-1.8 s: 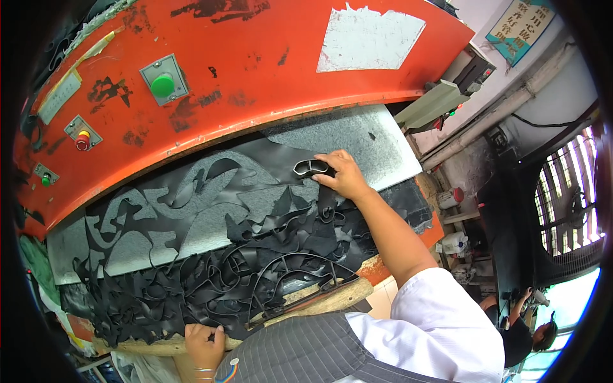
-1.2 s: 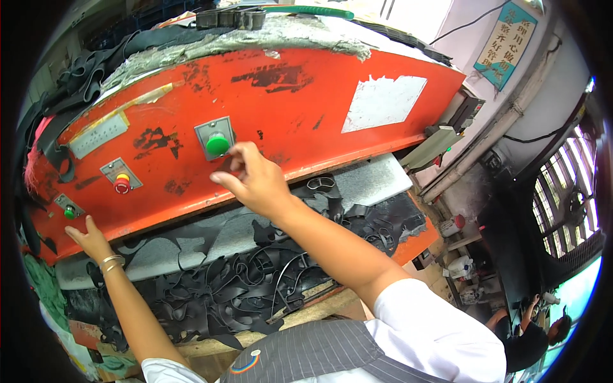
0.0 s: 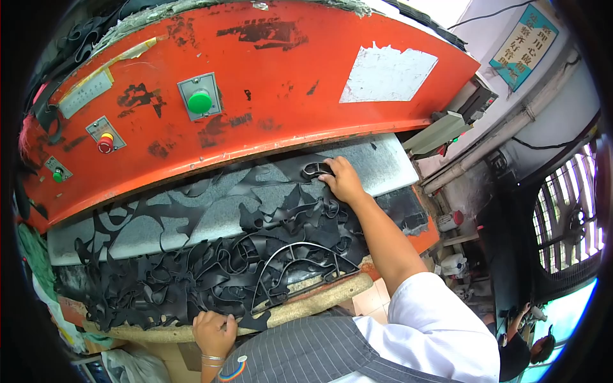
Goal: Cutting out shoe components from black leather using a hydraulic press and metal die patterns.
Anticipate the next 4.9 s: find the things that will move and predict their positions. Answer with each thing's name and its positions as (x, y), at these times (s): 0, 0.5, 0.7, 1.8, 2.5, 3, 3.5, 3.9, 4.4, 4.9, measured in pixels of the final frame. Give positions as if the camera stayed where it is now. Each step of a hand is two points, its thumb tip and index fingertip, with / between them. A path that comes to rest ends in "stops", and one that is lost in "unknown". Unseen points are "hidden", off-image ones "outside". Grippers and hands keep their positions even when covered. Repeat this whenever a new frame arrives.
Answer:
small curved metal die: (316, 169) (326, 157) (330, 153) hidden hidden hidden hidden (326, 142) (286, 161) (288, 162)
sliding press table with grey cutting board: (239, 235) (248, 234) (230, 238) (230, 238) (230, 238) (174, 256) (128, 268) (198, 257) (214, 253) (175, 267)
left hand: (230, 319)/(226, 324) (227, 320)/(223, 325) (225, 318)/(222, 324) (112, 243)/(108, 237) (217, 313)/(214, 312) (251, 308)/(247, 308) (249, 301)/(242, 299) (240, 331)/(236, 336) (241, 338)/(236, 345) (160, 312)/(160, 310)
right hand: (321, 178)/(326, 162) (308, 167)/(319, 169) (320, 148)/(326, 154) (287, 162)/(297, 132) (247, 222)/(255, 209) (321, 160)/(319, 138) (318, 143)/(313, 127) (321, 150)/(328, 140) (295, 175)/(294, 151) (302, 179)/(302, 148)

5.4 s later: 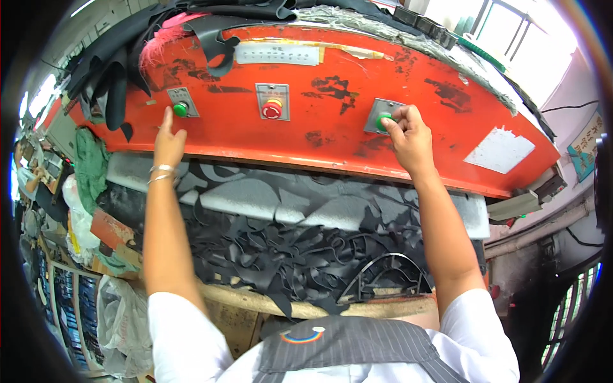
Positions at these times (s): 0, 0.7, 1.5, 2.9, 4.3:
black leather sheet: (292, 191) (292, 191) (292, 191) hidden (293, 146)
sliding press table with grey cutting board: (283, 235) (281, 228) (255, 205) hidden (278, 212)
small curved black leather cutouts: hidden (310, 294) hidden outside hidden
left hand: (180, 133)/(166, 109) (317, 291)/(310, 293) (323, 278)/(316, 279) outside (189, 128)/(185, 130)
right hand: (385, 122)/(396, 121) (412, 179)/(418, 174) (432, 142)/(420, 137) (232, 239)/(226, 224) (318, 217)/(323, 195)

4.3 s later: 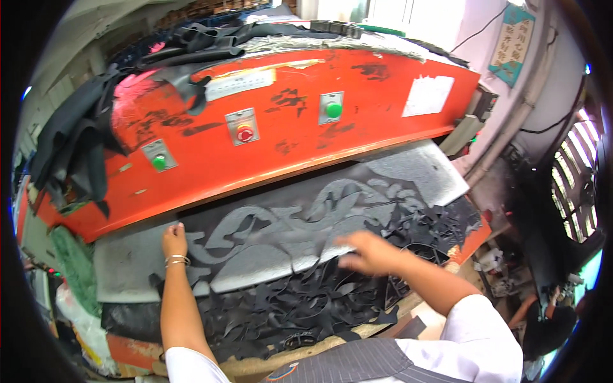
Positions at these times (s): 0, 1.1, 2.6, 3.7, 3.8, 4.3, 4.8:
large arched metal die: (416, 274) (416, 274) hidden (396, 236) (328, 233) (258, 241) (255, 239)
black leather sheet: (287, 215) (305, 219) (284, 220) stops
left hand: (183, 224)/(180, 227) (207, 257)/(199, 265) (261, 343)/(248, 320) (228, 339)/(221, 318) (222, 354)/(215, 333) (224, 284)/(213, 261) (215, 246)/(200, 225)
right hand: (347, 263)/(341, 242) (405, 211)/(402, 201) (409, 276)/(407, 258) (398, 284)/(399, 270) (351, 285)/(340, 275) (287, 260)/(277, 257) (286, 253)/(290, 233)

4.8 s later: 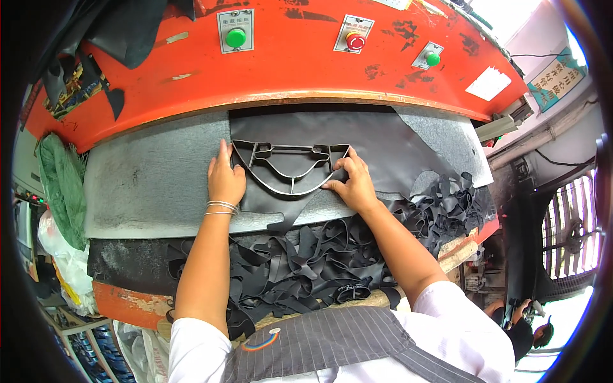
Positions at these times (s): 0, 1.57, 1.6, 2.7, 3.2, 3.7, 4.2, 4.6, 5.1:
large arched metal die: (291, 166) hidden hidden (319, 233) (390, 176) (347, 195) (354, 205) (355, 204) (356, 200)
sliding press table with grey cutting board: (297, 228) (318, 244) (320, 242) (351, 288) stops
left hand: (236, 167)/(221, 138) (330, 295)/(318, 297) (328, 292)/(317, 294) (292, 267)/(280, 245) (289, 263)/(276, 237) (284, 231)/(277, 215) (282, 229)/(276, 226) stops
right hand: (325, 188)/(335, 166) (406, 284)/(402, 259) (406, 282)/(402, 257) (280, 238)/(273, 232) (430, 137)/(428, 132) (391, 186)/(390, 180) (416, 233)/(413, 203) stops

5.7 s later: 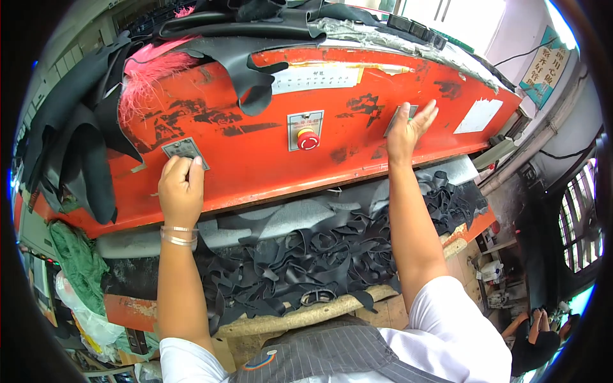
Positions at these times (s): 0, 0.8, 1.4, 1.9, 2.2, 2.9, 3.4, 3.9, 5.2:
large arched metal die: (324, 192) (324, 192) (315, 232) (319, 236) (392, 272) (373, 218) (357, 224) (357, 226) hidden
sliding press table with grey cutting board: (302, 249) (302, 242) (317, 274) stops
left hand: (199, 164)/(194, 179) (277, 324)/(274, 322) (242, 241)/(250, 228) (243, 240)/(252, 227) unknown
right hand: (405, 108)/(435, 105) (339, 321)/(333, 305) (258, 230)/(285, 226) (263, 249)/(294, 228) (407, 298)/(408, 258) (405, 250)/(396, 230) (397, 242)/(394, 221) (394, 238)/(400, 224) (409, 257)/(417, 247)

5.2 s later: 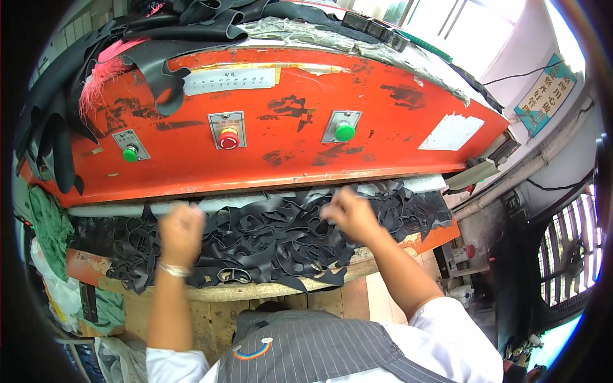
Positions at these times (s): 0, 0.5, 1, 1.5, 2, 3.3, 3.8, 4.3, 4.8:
large arched metal die: hidden hidden (301, 187) (326, 199) (323, 206) (307, 244) (322, 195) (328, 201) (325, 201)
sliding press table with grey cutting board: (263, 235) (284, 232) (304, 257) stops
bunch of arched black leather cutouts: hidden hidden (281, 245) (288, 247) (280, 239) (240, 285) (263, 285) (281, 245) (280, 250)
left hand: (197, 215)/(190, 227) (287, 282)/(278, 275) (290, 245)/(287, 239) (289, 246)/(290, 238) (294, 240)/(282, 223) (226, 291)/(217, 279) (264, 281)/(263, 274) (282, 239)/(276, 236) (283, 241)/(276, 240)
right hand: (326, 212)/(339, 204) (336, 268)/(334, 259) (287, 213)/(278, 208) (319, 184)/(317, 179) (352, 210)/(353, 206) (330, 268)/(337, 243) (337, 219)/(349, 200) (358, 228)/(364, 202) (357, 230)/(363, 205)

